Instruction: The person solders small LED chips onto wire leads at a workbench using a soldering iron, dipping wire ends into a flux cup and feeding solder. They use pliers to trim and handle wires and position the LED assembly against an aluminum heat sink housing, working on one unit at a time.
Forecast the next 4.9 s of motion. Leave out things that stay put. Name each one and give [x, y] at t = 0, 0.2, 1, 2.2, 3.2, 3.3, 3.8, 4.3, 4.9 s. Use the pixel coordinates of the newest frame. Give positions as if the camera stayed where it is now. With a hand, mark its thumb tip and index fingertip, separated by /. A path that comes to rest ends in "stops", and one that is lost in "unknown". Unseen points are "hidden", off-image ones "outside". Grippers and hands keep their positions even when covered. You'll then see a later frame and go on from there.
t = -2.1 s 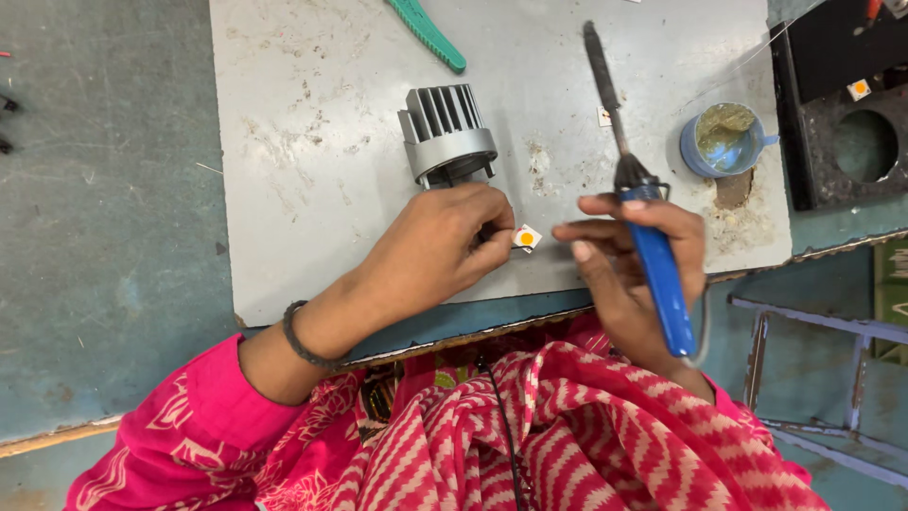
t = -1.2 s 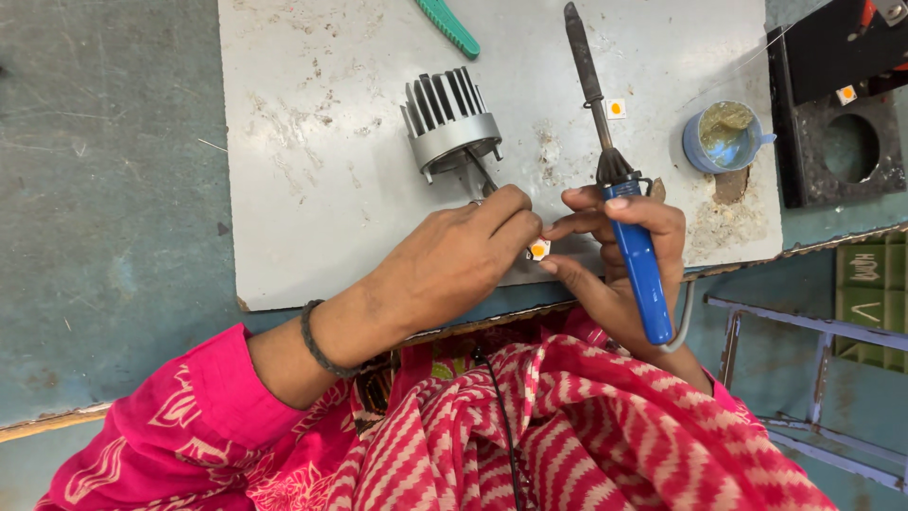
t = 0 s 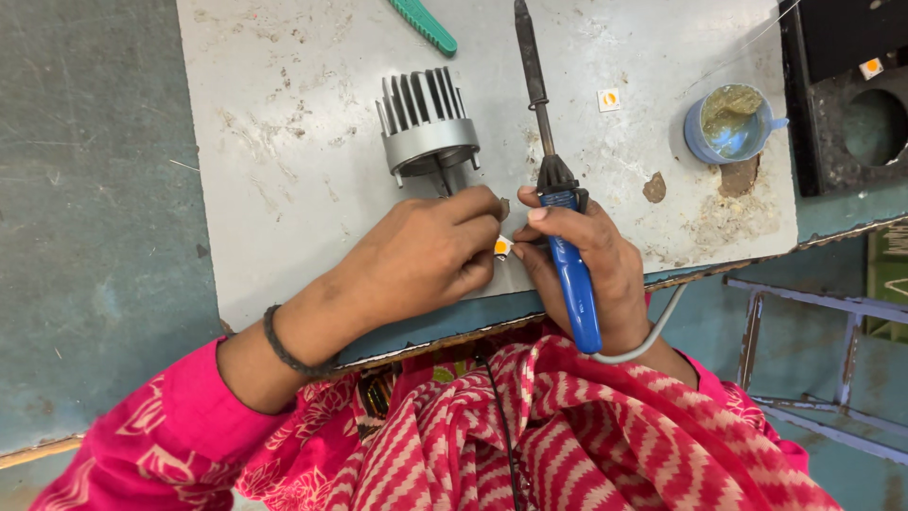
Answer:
blue-handled soldering iron: [558, 192] [559, 191] [738, 284] [705, 260] [694, 281] [694, 281] [625, 227] [556, 212] [553, 191]
finned aluminum heat sink with wire leads: [427, 125] [437, 123] [442, 118] [443, 114] [444, 111] [444, 110] [439, 111] [441, 114] [436, 120]
left hand: [486, 257]/[483, 242] [484, 263]/[486, 246] [492, 249]/[484, 238] [494, 249]/[482, 238] [490, 247]/[480, 236] [490, 247]/[481, 236] [490, 233]/[478, 225] [489, 241]/[471, 232] [489, 246]/[474, 231]
right hand: [519, 245]/[544, 213] [520, 246]/[546, 216] [786, 281]/[772, 278] [749, 250]/[728, 245] [733, 272]/[710, 272] [728, 269]/[703, 271] [610, 254]/[626, 230] [509, 262]/[545, 222] [512, 248]/[545, 201]

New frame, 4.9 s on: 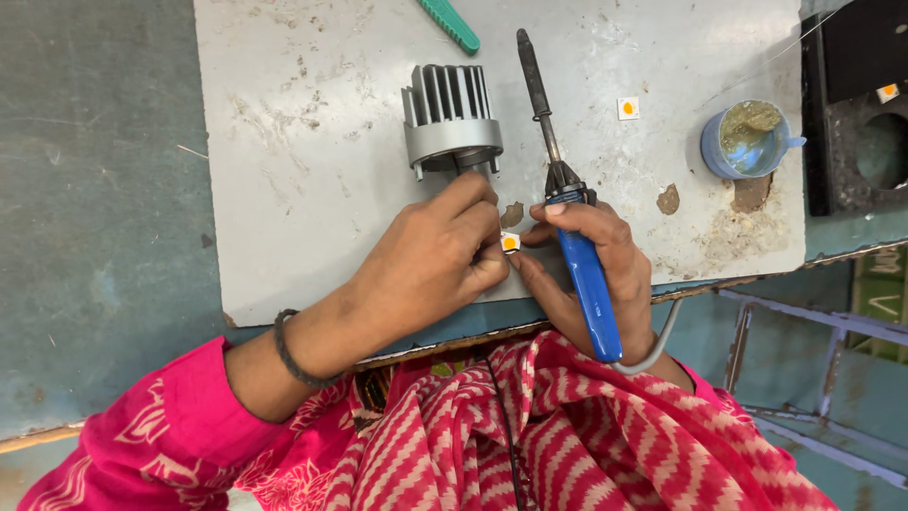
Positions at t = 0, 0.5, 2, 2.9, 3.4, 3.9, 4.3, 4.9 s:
blue-handled soldering iron: [566, 199] [558, 203] [730, 258] [679, 248] [674, 241] [675, 245] [693, 246] [679, 248]
left hand: [498, 251]/[484, 235] [493, 253]/[481, 238] [496, 247]/[484, 235] [492, 245]/[505, 219] [492, 242]/[487, 228] [489, 242]/[509, 218] stops
right hand: [520, 254]/[559, 210] [511, 263]/[549, 218] [747, 285]/[777, 255] [699, 233]/[693, 226] [689, 228]/[682, 217] [692, 235]/[682, 227] [719, 238]/[707, 229] [697, 237]/[687, 225]

